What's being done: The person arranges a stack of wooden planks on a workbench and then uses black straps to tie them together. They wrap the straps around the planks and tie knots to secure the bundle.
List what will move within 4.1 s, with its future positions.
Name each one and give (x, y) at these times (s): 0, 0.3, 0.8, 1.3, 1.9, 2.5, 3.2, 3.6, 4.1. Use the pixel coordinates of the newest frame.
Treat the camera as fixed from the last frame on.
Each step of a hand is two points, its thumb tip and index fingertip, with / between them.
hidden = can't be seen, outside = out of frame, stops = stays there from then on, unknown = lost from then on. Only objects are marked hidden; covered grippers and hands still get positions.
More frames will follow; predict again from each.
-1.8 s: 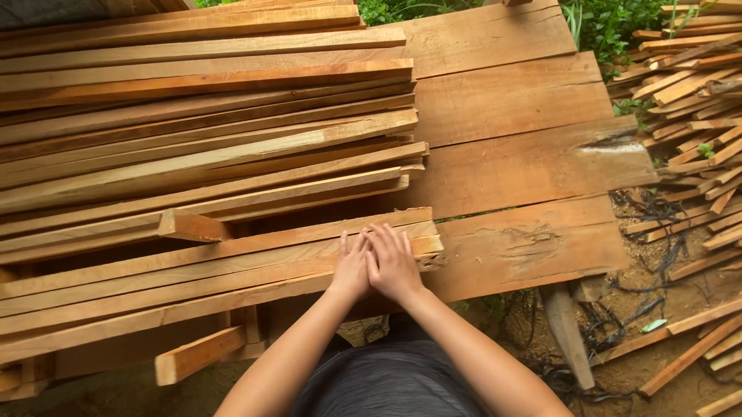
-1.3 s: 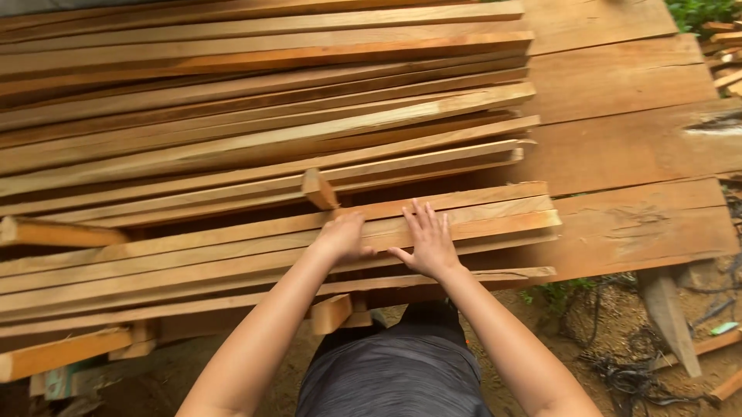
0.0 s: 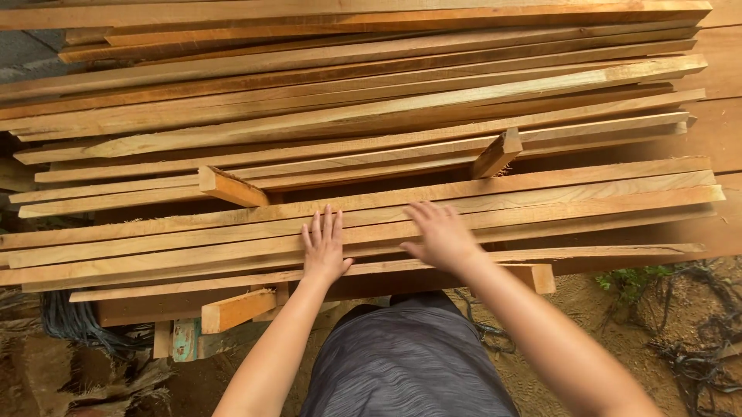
long wooden plank: (371, 268) (371, 268) (371, 268) (372, 274) (367, 265) (371, 250) stops
left hand: (352, 262)/(338, 209) (345, 262)/(339, 206) (342, 264)/(346, 211) (347, 286)/(333, 254) (322, 279)/(319, 262) (322, 273)/(311, 253) (330, 272)/(318, 237) (351, 266)/(342, 216) (346, 266)/(344, 214)
right hand: (401, 247)/(407, 204) (387, 259)/(380, 207) (387, 261)/(375, 211) (385, 287)/(388, 265) (413, 271)/(409, 255) (412, 259)/(404, 243) (402, 256)/(400, 233) (403, 255)/(404, 233) (403, 254)/(405, 226)

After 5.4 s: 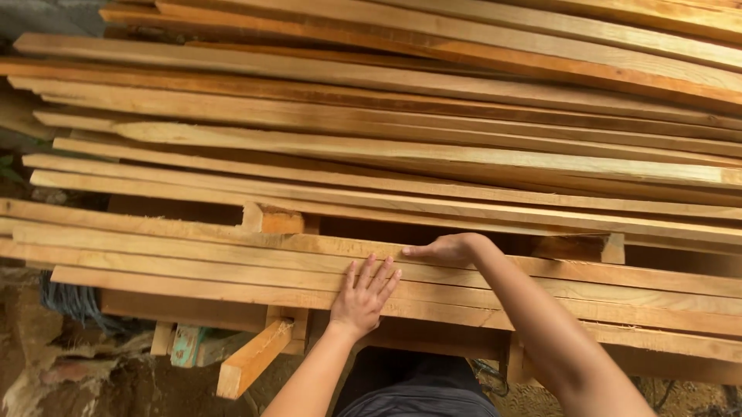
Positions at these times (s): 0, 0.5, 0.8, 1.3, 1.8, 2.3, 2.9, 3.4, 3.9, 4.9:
bundle of wooden planks: (388, 278) (383, 280) (389, 276) (385, 285) (387, 299) (377, 301) (394, 300) (377, 300) (320, 289) (264, 292)
long wooden plank: (400, 307) (399, 307) (404, 301) (401, 307) (405, 324) (394, 327) (405, 326) (392, 330) (330, 313) (276, 316)
left hand: (376, 300)/(398, 269) (387, 315)/(358, 276) (359, 292)/(352, 311) (343, 288)/(351, 293) (342, 302)/(346, 306) (355, 328)/(341, 338) (424, 277)/(399, 245) (358, 264)/(350, 268) (166, 310)/(182, 324) (180, 300)/(212, 287)
right hand: (405, 254)/(426, 253) (397, 259)/(421, 247) (392, 260)/(411, 238) (388, 271)/(407, 243) (390, 287)/(402, 252) (379, 281)/(403, 255) (402, 272)/(419, 263) (376, 276)/(385, 259) (209, 267)/(239, 238) (184, 266)/(220, 253)

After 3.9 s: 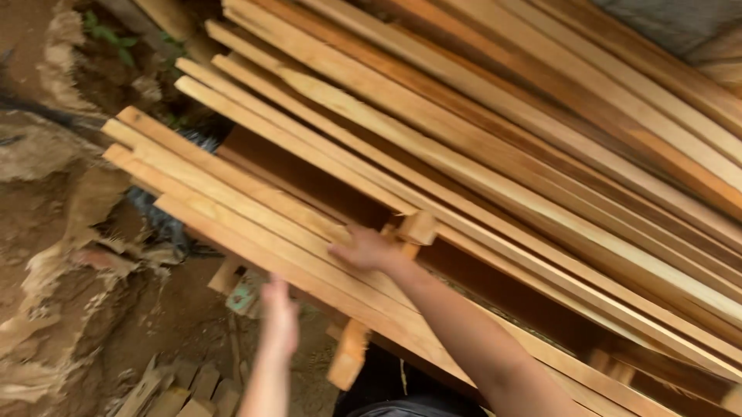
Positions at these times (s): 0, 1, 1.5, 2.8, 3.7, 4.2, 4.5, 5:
bundle of wooden planks: (417, 315) (356, 289) (357, 292) (454, 347) (495, 375) (484, 365) (485, 362) (478, 364)
long wooden plank: (417, 343) (358, 318) (357, 320) (459, 382) (494, 409) (483, 401) (485, 398) (477, 398)
left hand: (275, 271)/(267, 283) (267, 256)/(291, 254) (268, 275)/(288, 272) (470, 377)/(461, 336) (520, 382)/(508, 339) (521, 375)/(501, 330) (519, 368)/(494, 329) (515, 357)/(487, 322)
right hand: (325, 246)/(348, 225) (288, 227)/(312, 225) (299, 230)/(328, 216) (505, 352)/(521, 335) (517, 367)/(529, 358) (508, 338)/(511, 340) (511, 339)/(500, 336) (512, 340)/(509, 340)

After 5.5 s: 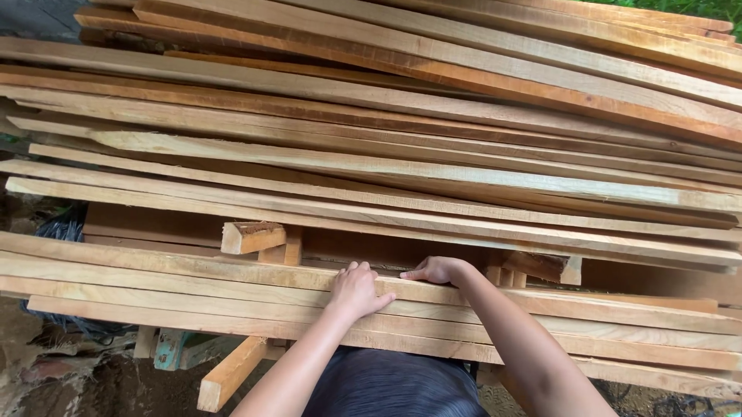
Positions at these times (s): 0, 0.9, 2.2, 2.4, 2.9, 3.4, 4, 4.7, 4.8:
bundle of wooden planks: (377, 310) (368, 310) (380, 312) (378, 307) (371, 312) (374, 303) (386, 297) (389, 292) (385, 290)
long wooden plank: (385, 341) (377, 340) (386, 341) (383, 337) (376, 340) (379, 329) (391, 324) (396, 317) (394, 315)
left hand: (394, 299)/(369, 287) (386, 298)/(367, 280) (320, 337)/(326, 351) (306, 324)/(306, 322) (298, 313)/(307, 305) (300, 302)/(307, 295) (402, 360)/(396, 295) (384, 338)/(401, 277) (384, 338)/(401, 277)
right hand: (401, 280)/(414, 281) (372, 271)/(370, 273) (455, 350)/(444, 358) (450, 344)/(436, 355) (456, 330)/(444, 317) (458, 318)/(449, 308) (469, 320)/(456, 304) (475, 332)/(458, 313) (472, 331)/(457, 315)

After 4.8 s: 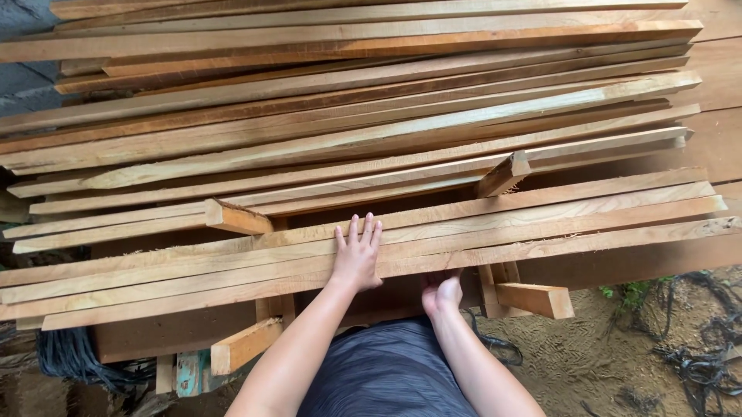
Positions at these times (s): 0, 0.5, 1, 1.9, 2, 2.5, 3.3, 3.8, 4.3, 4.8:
left hand: (378, 285)/(378, 222) (380, 286)/(379, 223) (381, 288)/(379, 223) (380, 284)/(380, 220) (378, 285)/(377, 224) (362, 284)/(375, 242) (384, 283)/(373, 232) (383, 281)/(375, 233) (397, 273)/(370, 236) (328, 254)/(338, 273)
right hand: (462, 264)/(447, 258) (448, 271)/(450, 261) (417, 276)/(411, 269) (404, 278)/(394, 276) (418, 267)/(403, 264) (426, 255)/(417, 257) (376, 225)/(409, 226) (384, 243)/(402, 223) (376, 224)/(392, 212) (360, 232)/(378, 215)

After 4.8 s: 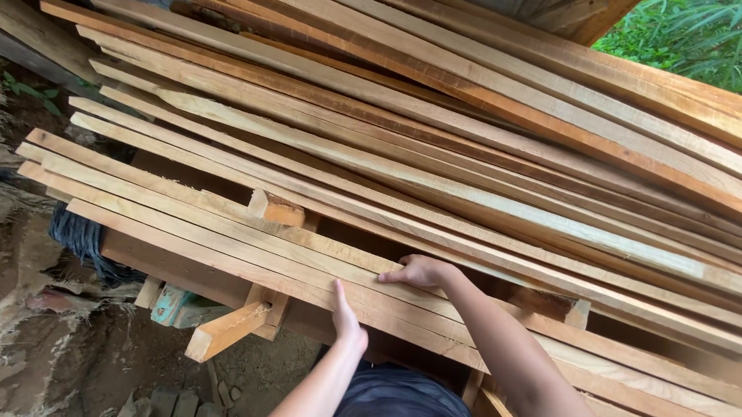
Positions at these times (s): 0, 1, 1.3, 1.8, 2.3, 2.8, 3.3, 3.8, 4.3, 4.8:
bundle of wooden planks: (388, 297) (380, 290) (356, 283) (298, 264) (277, 256) (278, 251) (278, 256) (274, 256) (285, 266) (285, 265)
long wooden plank: (394, 324) (387, 317) (360, 311) (298, 286) (272, 282) (276, 275) (278, 281) (274, 283) (286, 289) (287, 286)
left hand: (340, 282)/(340, 294) (323, 299)/(327, 298) (263, 330)/(271, 329) (205, 241)/(225, 250) (208, 240)/(235, 241) (218, 234)/(228, 263) (211, 240)/(236, 247) stops
right hand: (381, 282)/(406, 263) (376, 284)/(392, 253) (331, 280)/(330, 256) (196, 227)/(218, 185) (196, 211)/(247, 209) (195, 213)/(242, 196) (201, 221)/(254, 206) (190, 219)/(243, 212) (216, 235)/(260, 211) (220, 234)/(259, 213)

